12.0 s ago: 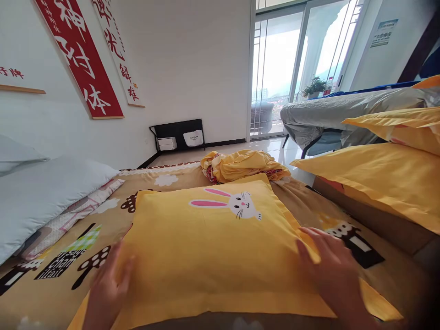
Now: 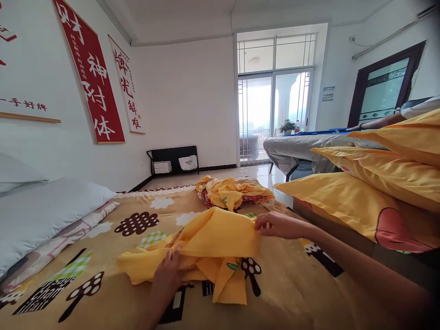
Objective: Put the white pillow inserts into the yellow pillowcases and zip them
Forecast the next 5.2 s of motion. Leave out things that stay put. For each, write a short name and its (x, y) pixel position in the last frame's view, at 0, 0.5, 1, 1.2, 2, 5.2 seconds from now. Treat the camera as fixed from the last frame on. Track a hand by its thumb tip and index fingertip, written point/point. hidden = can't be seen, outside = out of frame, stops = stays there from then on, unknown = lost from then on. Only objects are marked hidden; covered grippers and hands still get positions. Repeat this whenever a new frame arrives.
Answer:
empty yellow pillowcase: (205, 247) (202, 271) (202, 269) (203, 266) (202, 270) hidden
left hand: (173, 266)/(179, 245) outside/(201, 329) (190, 269)/(186, 271) (188, 263)/(187, 266) (183, 249)/(181, 255) unknown
right hand: (262, 234)/(256, 235) (240, 235)/(238, 234) (222, 268)/(221, 270) (230, 263)/(225, 264) (234, 253)/(231, 258) unknown

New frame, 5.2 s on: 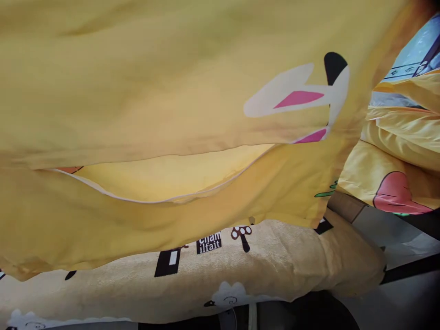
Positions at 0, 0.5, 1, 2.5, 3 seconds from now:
empty yellow pillowcase: hidden (188, 215) (195, 213) hidden (208, 240)

